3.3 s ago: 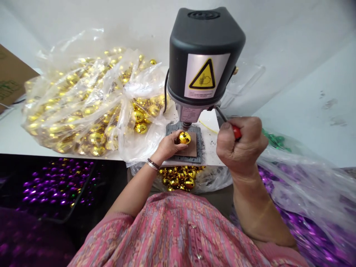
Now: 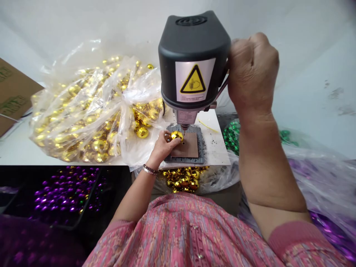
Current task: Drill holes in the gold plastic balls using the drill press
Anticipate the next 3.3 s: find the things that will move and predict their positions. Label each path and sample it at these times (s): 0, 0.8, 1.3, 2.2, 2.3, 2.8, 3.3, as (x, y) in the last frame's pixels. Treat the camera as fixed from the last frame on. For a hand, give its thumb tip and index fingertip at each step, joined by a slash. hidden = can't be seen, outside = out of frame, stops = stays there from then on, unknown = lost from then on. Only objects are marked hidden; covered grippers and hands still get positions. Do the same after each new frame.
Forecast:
gold plastic ball: (177, 137) (182, 139) (185, 140) (185, 140) (185, 140) (184, 141) (173, 169)
drill press lever with red knob: (224, 93) (223, 87) (225, 95) (219, 124) (218, 123) (221, 108) (221, 108)
left hand: (180, 138)/(171, 134) (186, 145)/(183, 134) (187, 147)/(185, 133) (187, 148)/(185, 133) (187, 148)/(185, 133) (186, 149)/(184, 134) (171, 171)/(175, 153)

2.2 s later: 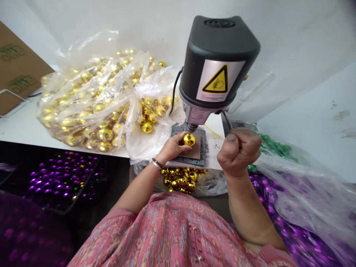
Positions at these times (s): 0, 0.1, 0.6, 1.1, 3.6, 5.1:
gold plastic ball: (189, 140) (189, 140) (188, 141) (174, 166) hidden hidden
gold plastic ball: (147, 128) (147, 128) (147, 128) (147, 128) (188, 140) (189, 140)
drill press lever with red knob: (230, 128) (229, 127) (236, 111) (236, 111) (238, 93) (225, 125)
left hand: (190, 148)/(190, 133) (190, 148)/(190, 133) (189, 149)/(188, 134) (173, 168)/(177, 151) (188, 147)/(190, 133) (190, 148)/(190, 136)
right hand: (229, 136)/(227, 134) (229, 137)/(227, 134) (259, 107)/(243, 115) (266, 97)/(252, 107) (258, 39)/(269, 61) (225, 140)/(219, 137)

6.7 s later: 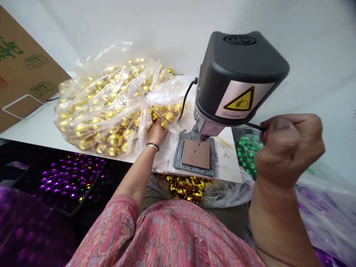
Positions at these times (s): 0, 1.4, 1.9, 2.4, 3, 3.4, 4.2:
drill press lever with red knob: (256, 127) (254, 105) (255, 105) (261, 110) (261, 110) (260, 111) (257, 132)
left hand: (166, 129)/(162, 121) (194, 155)/(191, 141) (197, 155)/(200, 140) (199, 155)/(199, 138) (196, 146)/(195, 142) (197, 149)/(194, 140) (198, 156)/(198, 141)
right hand: (280, 120)/(259, 126) (285, 59)/(289, 79) (284, 55)/(291, 78) (296, 72)/(295, 92) (298, 70)/(296, 90) (289, 69)/(295, 90) (262, 132)/(260, 138)

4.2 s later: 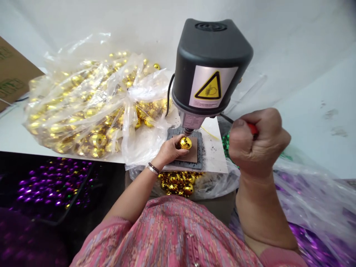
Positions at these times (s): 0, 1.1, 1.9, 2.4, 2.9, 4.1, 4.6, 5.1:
gold plastic ball: (149, 122) (149, 122) (149, 122) (151, 124) (162, 144) (184, 143) stops
drill press lever with red knob: (233, 122) (228, 122) (234, 114) (233, 115) (236, 101) (232, 97) (235, 120) (227, 132)
left hand: (186, 151)/(186, 137) (187, 152)/(186, 136) (149, 134)/(153, 129) (156, 130)/(152, 121) (160, 146)/(165, 136) (186, 151)/(185, 136) stops
right hand: (237, 122)/(236, 128) (239, 128)/(232, 128) (254, 101)/(244, 113) (249, 107)/(240, 114) (259, 65)/(251, 87) (249, 47)/(261, 68) (238, 117)/(242, 125) (225, 141)/(222, 138)

